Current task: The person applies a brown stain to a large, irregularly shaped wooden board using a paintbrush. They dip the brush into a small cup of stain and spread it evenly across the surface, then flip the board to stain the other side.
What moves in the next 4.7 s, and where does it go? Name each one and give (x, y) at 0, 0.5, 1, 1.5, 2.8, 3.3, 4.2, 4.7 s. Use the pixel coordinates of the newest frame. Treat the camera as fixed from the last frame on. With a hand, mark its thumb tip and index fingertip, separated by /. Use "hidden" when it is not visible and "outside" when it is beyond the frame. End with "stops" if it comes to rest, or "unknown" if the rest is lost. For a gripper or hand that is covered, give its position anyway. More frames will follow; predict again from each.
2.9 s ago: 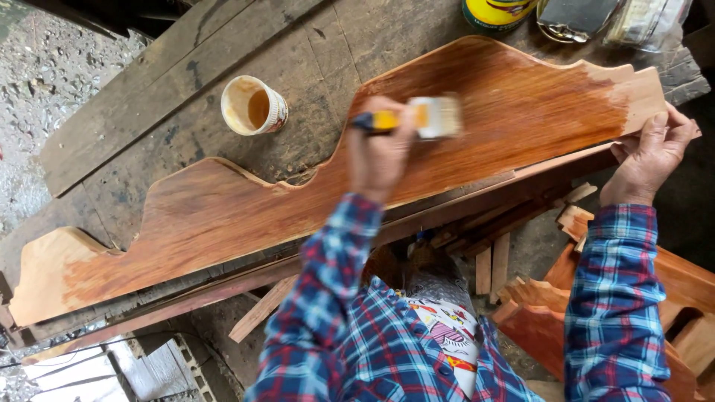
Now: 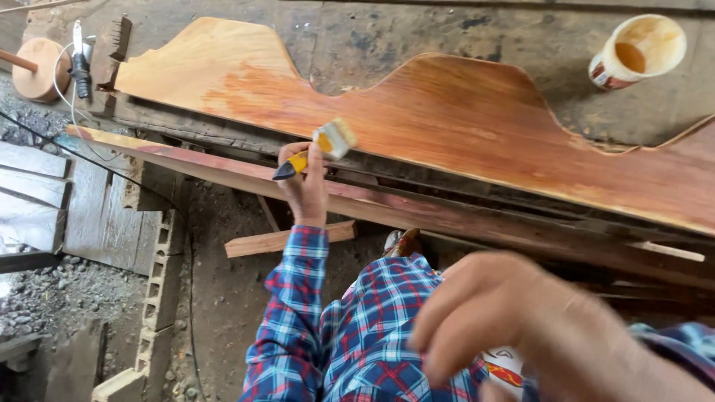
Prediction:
paintbrush with yellow and blue handle: (317, 151) (319, 150) (575, 150) (446, 92) (399, 140) (257, 120) (285, 173) (281, 133)
white plastic cup of stain: (638, 53) (638, 53) (638, 53) (638, 53) (638, 53) (638, 53) (603, 49) (443, 107)
left hand: (312, 146)/(311, 149) (313, 149)/(316, 150) (576, 147)/(575, 143) (449, 86)/(449, 91) (405, 142)/(408, 131) (265, 115)/(262, 118) (278, 172)/(278, 173) (281, 126)/(276, 125)

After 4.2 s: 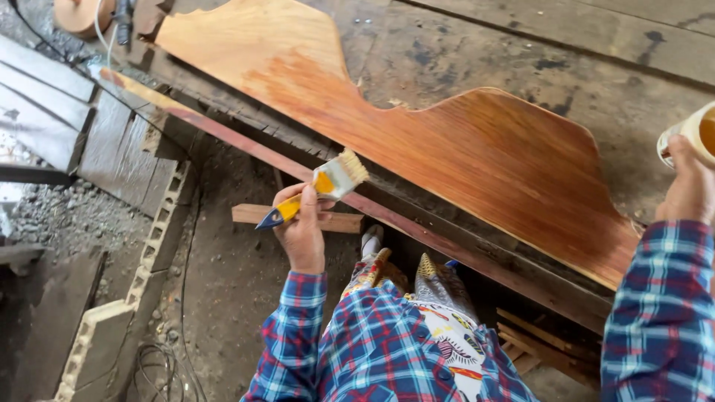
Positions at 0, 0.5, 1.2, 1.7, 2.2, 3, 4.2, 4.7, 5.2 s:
paintbrush with yellow and blue handle: (315, 189) (324, 164) (314, 181) (326, 194) (339, 252) (367, 299) (410, 308) (322, 248) (302, 155)
white plastic cup of stain: (693, 136) (508, 173) (358, 197) (350, 208) (381, 255) (405, 286) (417, 286) (402, 246) (365, 144)
left hand: (307, 187)/(307, 187) (325, 157)/(321, 153) (328, 182)/(319, 176) (336, 201)/(326, 195) (352, 247)/(346, 244) (375, 293)/(375, 293) (404, 322)/(416, 311) (341, 246)/(337, 244) (311, 160)/(306, 155)
right hand: (675, 136)/(694, 123) (469, 190)/(544, 151) (343, 210)/(381, 179) (342, 217)/(371, 189) (369, 268)/(400, 232) (388, 298)/(427, 258) (410, 297)/(438, 263) (376, 262)/(421, 216) (353, 174)/(391, 119)

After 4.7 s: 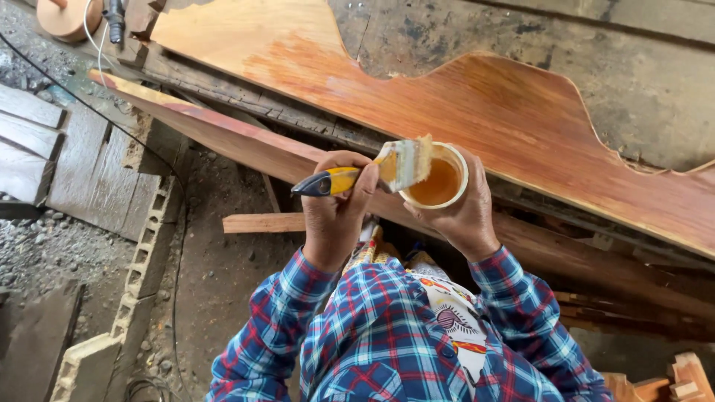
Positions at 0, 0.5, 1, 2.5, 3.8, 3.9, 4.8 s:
paintbrush with yellow and blue handle: (366, 173) (334, 97) (304, 31) outside (333, 6) outside outside
white plastic cup of stain: (432, 176) (386, 100) (379, 40) (414, 17) stops
left hand: (384, 170)/(380, 167) (342, 101)/(338, 97) (289, 26)/(295, 29) outside (339, 1)/(338, 2) outside outside
right hand: (404, 204)/(446, 148) (369, 131)/(403, 73) (349, 73)/(394, 14) (454, 111)/(471, 88) (421, 186)/(421, 184) (428, 190)/(428, 188) (435, 202)/(438, 195)

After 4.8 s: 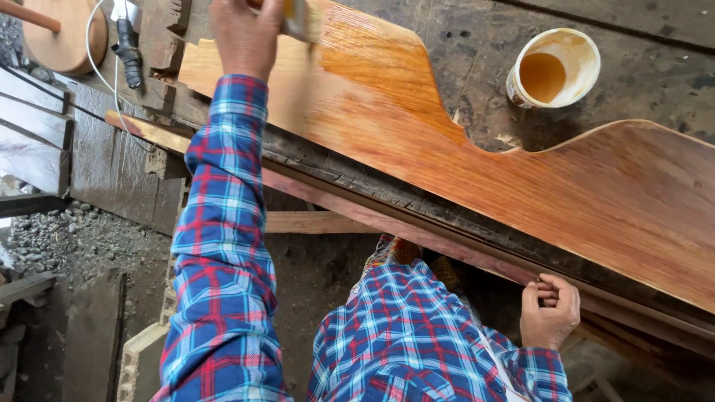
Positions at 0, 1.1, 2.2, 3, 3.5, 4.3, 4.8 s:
paintbrush with yellow and blue handle: (279, 9) (311, 54) (437, 138) (325, 94) (284, 67) (283, 14) (255, 32)
left hand: outside (310, 58)/(313, 54) (440, 143)/(440, 128) (337, 89)/(339, 89) (293, 57)/(290, 58) outside/(287, 12) unknown
right hand: (536, 285)/(541, 277) (535, 248)/(534, 241) (544, 234)/(543, 225) (548, 235)/(547, 227) (558, 241)/(558, 234) (556, 240)/(557, 233) (550, 240)/(549, 233)

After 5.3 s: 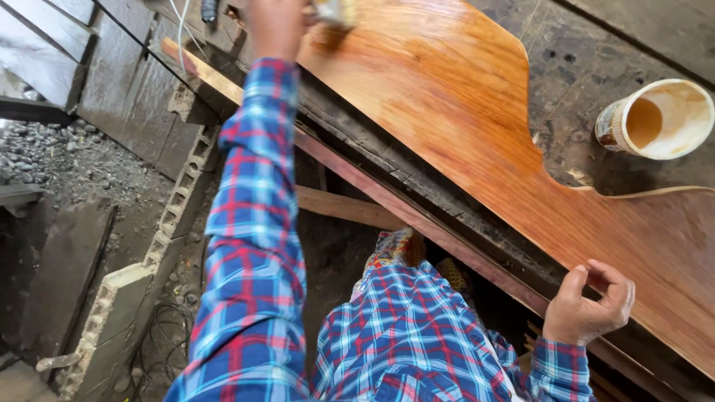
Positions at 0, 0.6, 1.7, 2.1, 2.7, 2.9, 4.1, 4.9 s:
paintbrush with yellow and blue handle: (322, 9) (482, 148) (524, 164) (347, 83) (482, 226) (385, 170) (517, 141) (473, 89)
left hand: outside (491, 157)/(494, 142) (541, 167)/(536, 169) (366, 79)/(365, 79) (499, 230)/(492, 229) (403, 164)/(398, 165) (536, 143)/(527, 145) (493, 89)/(485, 92)
right hand: (586, 272)/(589, 265) (580, 271)/(583, 266) (583, 299)/(586, 293) (586, 310)/(589, 303) (550, 310)/(549, 305) (557, 311)/(558, 307) (560, 239)/(576, 232) (496, 246)/(498, 239)

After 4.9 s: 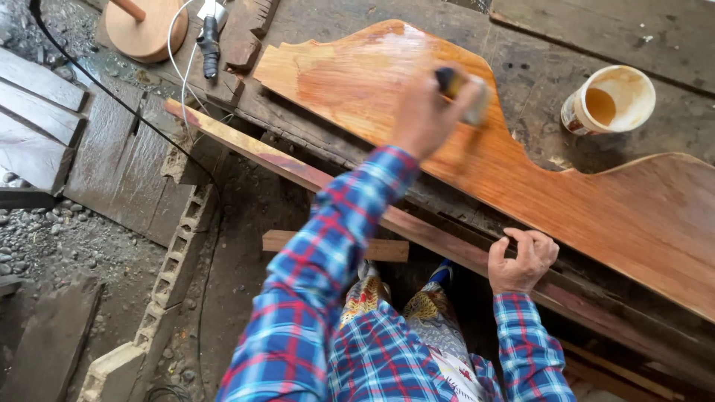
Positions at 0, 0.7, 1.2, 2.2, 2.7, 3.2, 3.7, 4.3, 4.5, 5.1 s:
paintbrush with yellow and blue handle: (460, 90) (342, 39) (404, 38) (286, 40) (372, 27) (286, 41) (528, 75) (282, 57) (295, 80) (291, 103)
left hand: (479, 87)/(471, 92) (353, 30)/(348, 37) (411, 29)/(406, 32) (285, 31)/(283, 32) (374, 15)/(374, 19) (292, 30)/(293, 37) (520, 73)/(527, 60) (295, 51)/(289, 58) (304, 77)/(302, 77) (300, 93)/(298, 100)
right hand: (507, 238)/(507, 231) (506, 194)/(505, 194) (500, 198)/(505, 194) (499, 199)/(502, 193) (497, 199)/(502, 192) (495, 198)/(499, 193) (497, 197)/(503, 191) (495, 198)/(499, 192) (495, 198)/(498, 191) (491, 194)/(497, 189)

